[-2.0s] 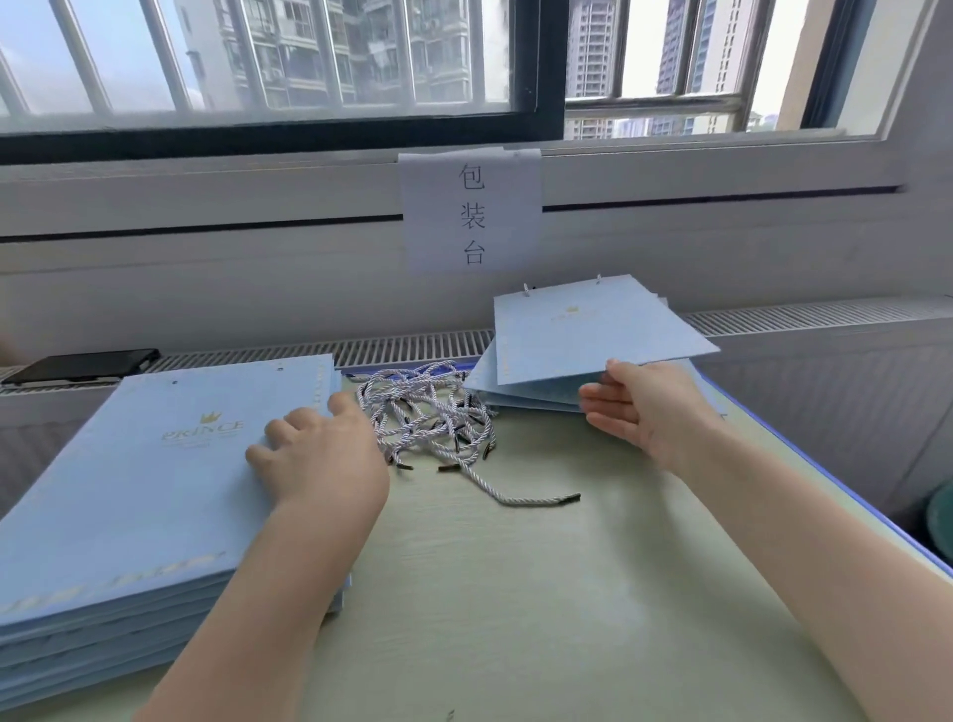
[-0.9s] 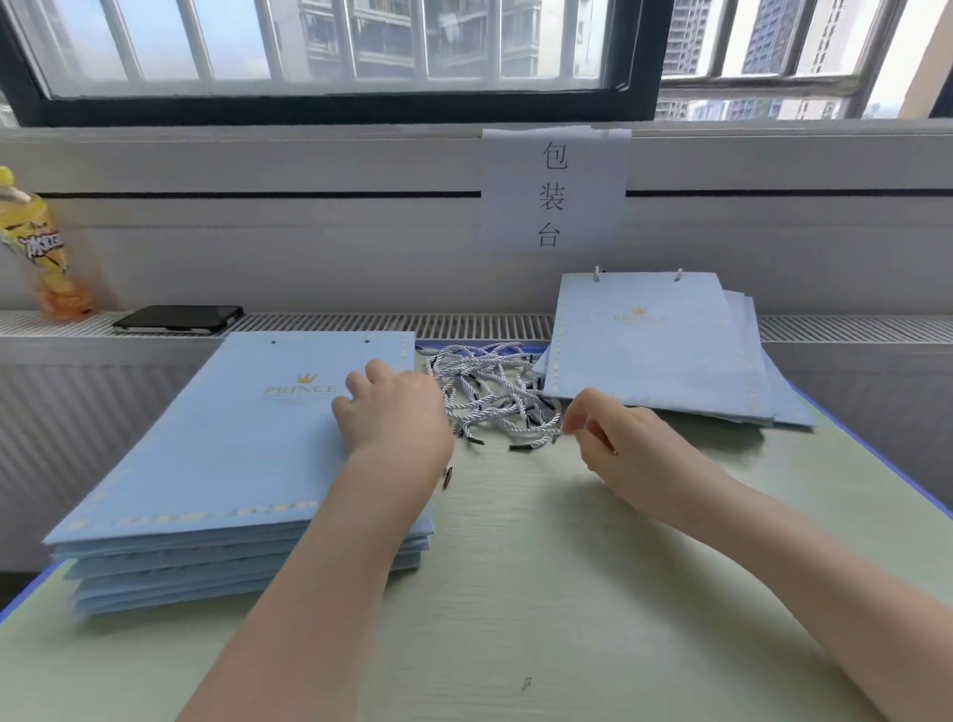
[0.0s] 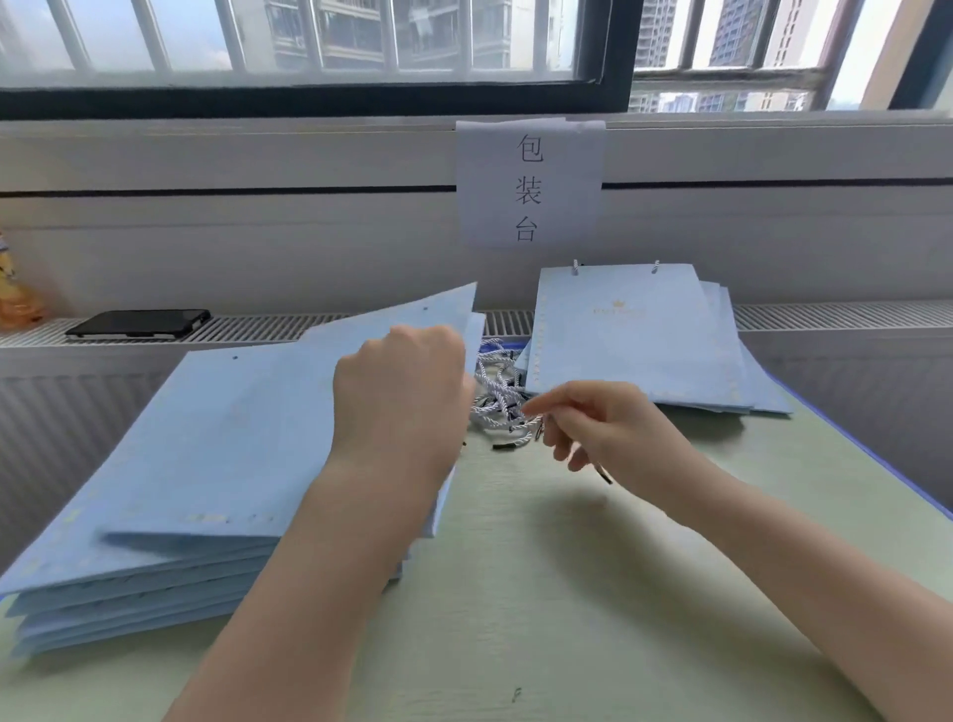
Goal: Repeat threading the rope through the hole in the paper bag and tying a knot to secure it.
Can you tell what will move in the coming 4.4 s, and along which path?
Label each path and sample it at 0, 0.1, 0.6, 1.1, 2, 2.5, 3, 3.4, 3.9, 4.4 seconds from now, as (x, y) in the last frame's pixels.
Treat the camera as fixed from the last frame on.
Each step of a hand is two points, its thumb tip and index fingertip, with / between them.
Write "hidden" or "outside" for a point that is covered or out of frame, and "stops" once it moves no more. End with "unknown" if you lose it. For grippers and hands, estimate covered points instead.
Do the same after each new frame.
light blue PRINCE paper bag: (305, 424) (363, 414) (601, 388) (666, 521) (724, 572) (724, 572) (724, 572) (720, 581) (726, 579) (730, 579)
twisted rope with black tips: (599, 469) (566, 431) hidden hidden (619, 321) (751, 422) (787, 457) (811, 471) (854, 481) (843, 480)
left hand: (440, 347)/(433, 374) (504, 352)/(495, 371) (497, 328)/(474, 288) (504, 367)/(504, 331) (539, 354)/(563, 378) (574, 386)/(572, 403) (536, 419)/(519, 385) (536, 419)/(534, 409) (561, 404)/(564, 384) (527, 385)/(545, 379)
right hand: (557, 407)/(523, 414) (556, 361)/(521, 395) (671, 308)/(642, 329) (716, 311)/(692, 322) (704, 290)/(696, 282) (548, 381)/(534, 383) (630, 383)/(583, 387) (602, 407)/(565, 413) (568, 403)/(562, 410) (569, 395)/(577, 412)

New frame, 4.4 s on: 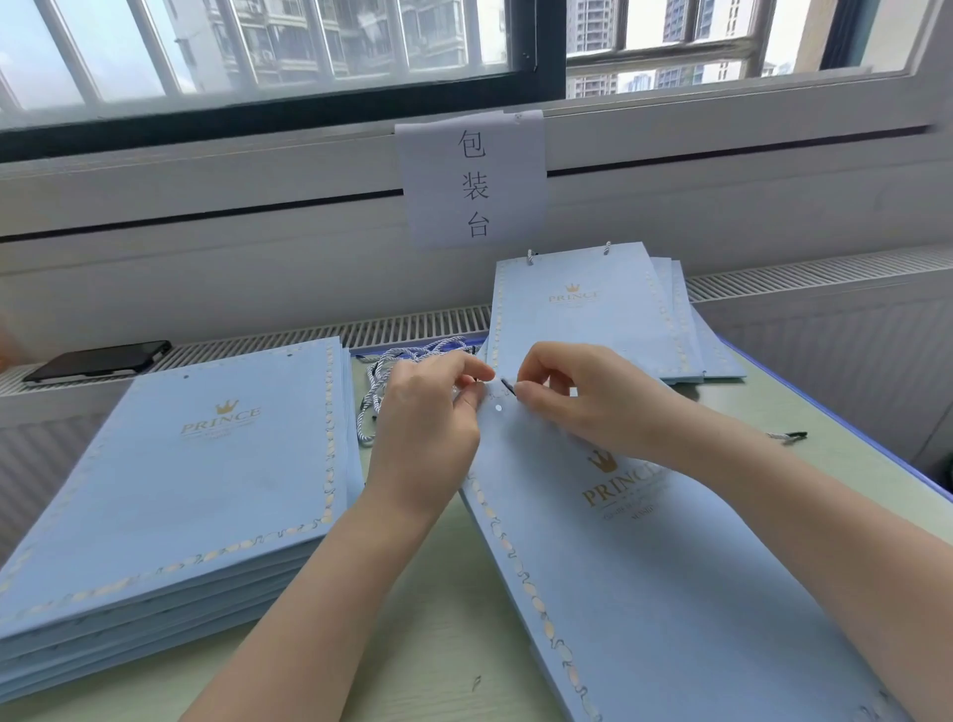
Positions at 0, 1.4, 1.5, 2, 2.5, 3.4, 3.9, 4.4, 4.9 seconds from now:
light blue PRINCE paper bag: (667, 545) (666, 545) (667, 545) (666, 541) (665, 547) (655, 540) (668, 570) (666, 572) (657, 583)
twisted rope with black tips: (777, 436) (782, 443) (768, 441) (767, 437) (766, 448) (543, 391) (615, 434) (591, 358) (559, 390)
left hand: (474, 379)/(491, 371) (469, 356)/(495, 355) (479, 358)/(487, 390) (507, 397)/(512, 393) (492, 410)/(506, 398) (496, 409)/(501, 401) (489, 422)/(456, 431) (521, 406)/(493, 399) (523, 430)/(494, 433)
right hand: (513, 385)/(522, 401) (498, 386)/(494, 361) (493, 396)/(491, 373) (505, 385)/(500, 363) (494, 404)/(488, 366) (516, 392)/(511, 373) (675, 412)/(664, 423) (666, 289)/(645, 286) (560, 319)/(573, 399)

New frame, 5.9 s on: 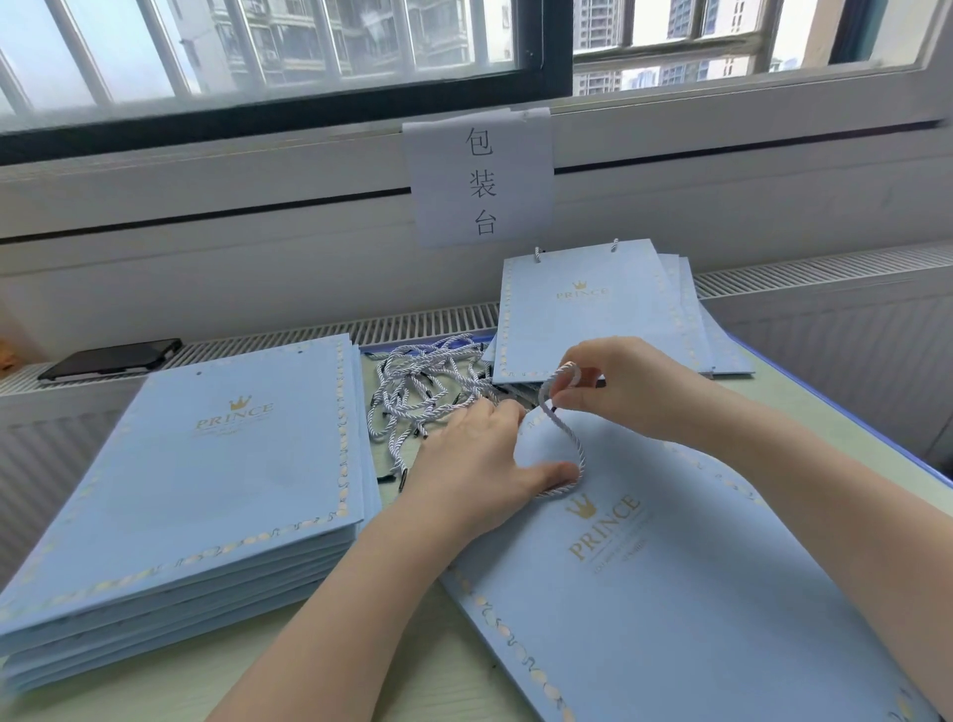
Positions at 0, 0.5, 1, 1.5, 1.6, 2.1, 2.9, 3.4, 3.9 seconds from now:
light blue PRINCE paper bag: (667, 578) (666, 579) (664, 575) (666, 582) (666, 581) (666, 575) (676, 585) (673, 585) (654, 510)
twisted rope with black tips: (573, 439) (574, 445) (579, 459) (575, 478) (572, 482) (577, 480) (588, 497) (591, 508) (630, 441)
left hand: (572, 459)/(528, 418) (567, 442)/(535, 397) (541, 414)/(554, 393) (504, 395)/(517, 390) (491, 392)/(513, 396) (483, 388)/(523, 391) (522, 400)/(547, 401) (506, 385)/(532, 379) (630, 471)/(613, 467)
right hand: (554, 397)/(561, 401) (544, 394)/(554, 394) (557, 387)/(553, 388) (544, 396)/(537, 398) (544, 396)/(538, 388) (548, 391)/(540, 369) (535, 395)/(535, 389) (547, 377)/(531, 371) (620, 308)/(608, 300)

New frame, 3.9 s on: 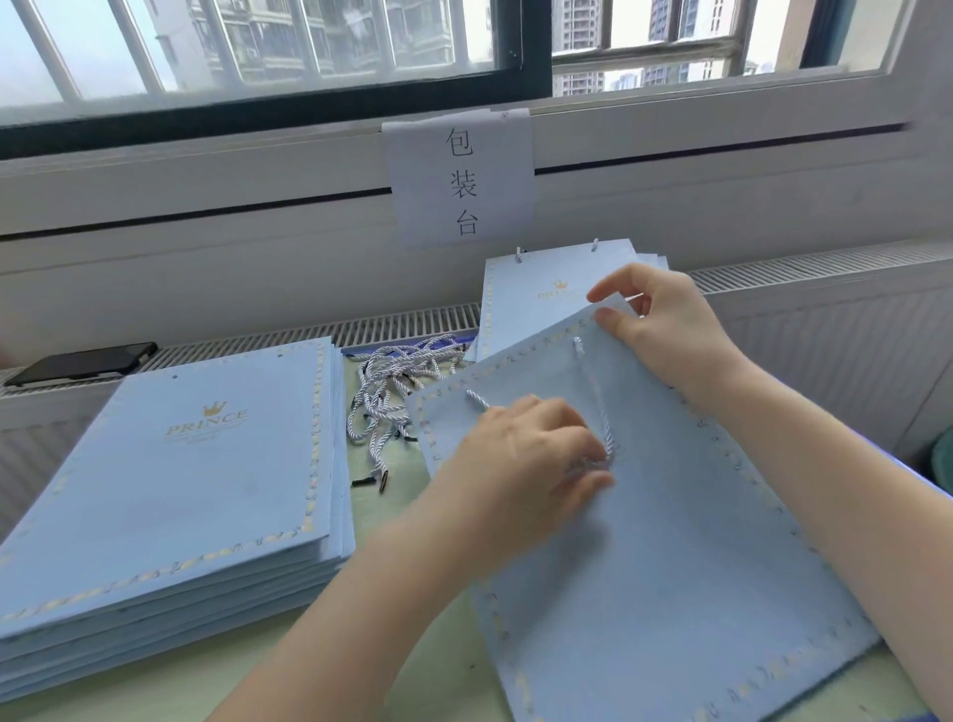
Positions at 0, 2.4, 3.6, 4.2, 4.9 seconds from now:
light blue PRINCE paper bag: (633, 506) (578, 300) (618, 462) stops
twisted rope with black tips: hidden (472, 404) (445, 348) (631, 363) (578, 323)
left hand: (607, 469)/(592, 465) (459, 392)/(475, 399) (457, 342)/(453, 324) (477, 363)/(489, 353) (502, 352)/(518, 371)
right hand: (598, 307)/(586, 299) (651, 275)/(623, 289) (576, 346)/(577, 325) (610, 231)/(571, 246) (646, 230)/(643, 220)

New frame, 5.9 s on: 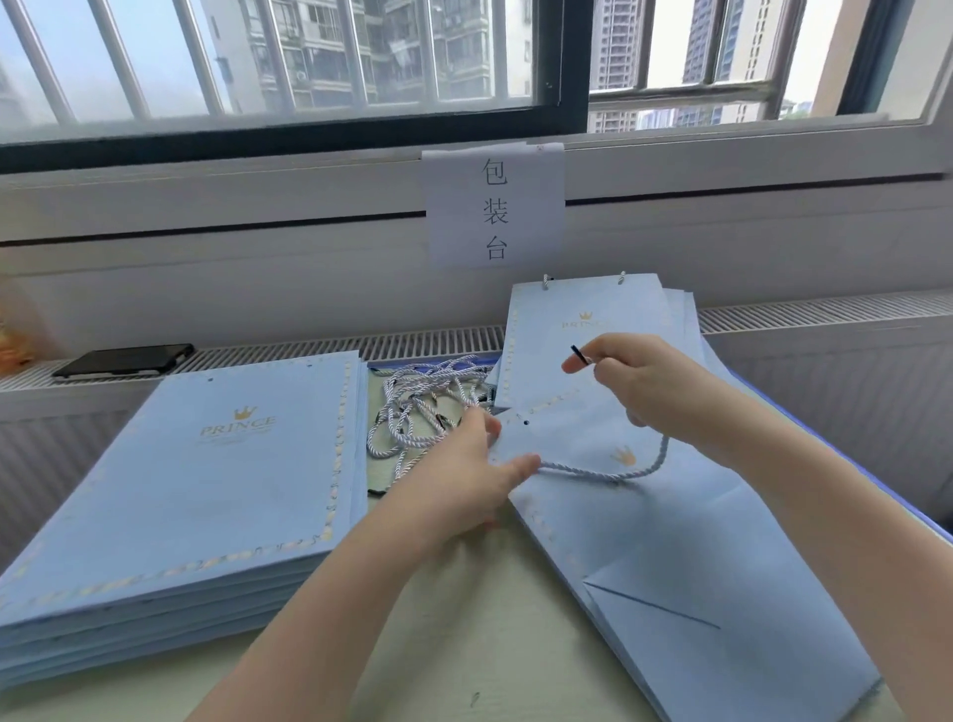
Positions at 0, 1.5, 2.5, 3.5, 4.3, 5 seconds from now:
light blue PRINCE paper bag: (677, 529) (699, 559) (702, 558) (695, 558) (695, 564) (693, 577)
twisted rope with black tips: (625, 475) (580, 521) (579, 532) (580, 552) (569, 547) (595, 400)
left hand: (533, 447)/(508, 432) (525, 399)/(530, 403) (526, 401)/(533, 407) (527, 420)/(527, 422) (511, 412)/(515, 424) (486, 419)/(445, 446)
right hand: (603, 358)/(562, 372) (538, 425)/(524, 376) (535, 410)/(519, 384) (527, 422)/(525, 397) (536, 443)/(540, 428) (665, 298)/(680, 336)

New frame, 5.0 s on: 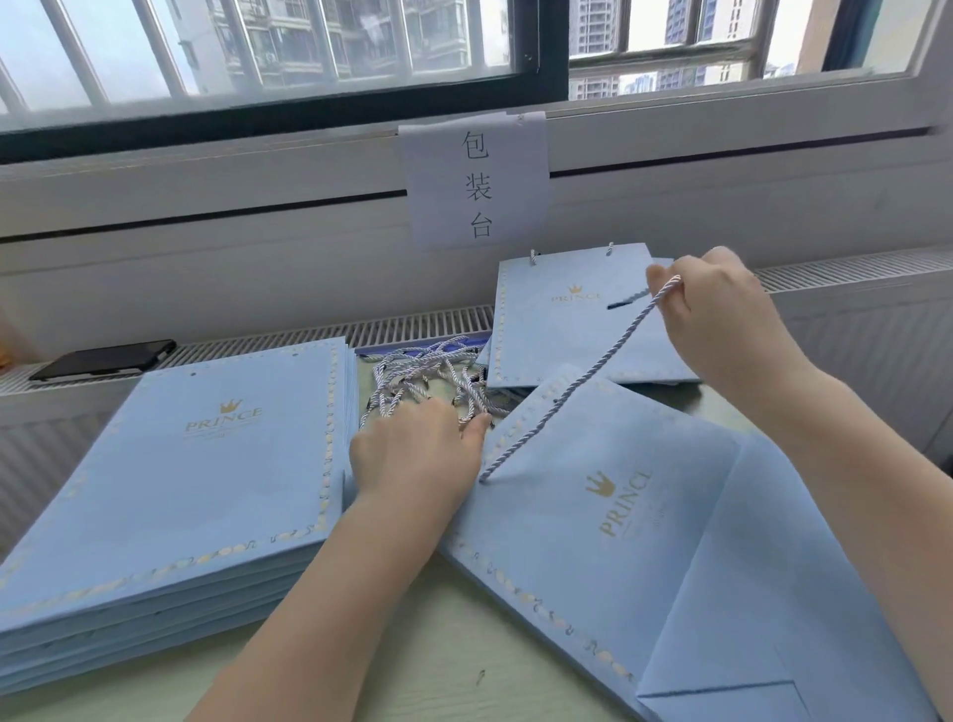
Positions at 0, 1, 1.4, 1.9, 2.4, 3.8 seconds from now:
light blue PRINCE paper bag: (692, 543) (678, 570) (682, 570) stops
twisted rope with black tips: (588, 374) (607, 492) (611, 497) (610, 497) (615, 491) (619, 496)
left hand: (478, 398)/(438, 428) (521, 432)/(503, 433) (522, 428)/(507, 428) (522, 423)/(506, 421) (475, 396)/(505, 413) (491, 417)/(512, 420)
right hand: (655, 265)/(671, 303) (554, 400)/(528, 409) (547, 410)/(550, 413) (548, 411)/(563, 414) (527, 402)/(538, 391) (549, 380)/(532, 354)

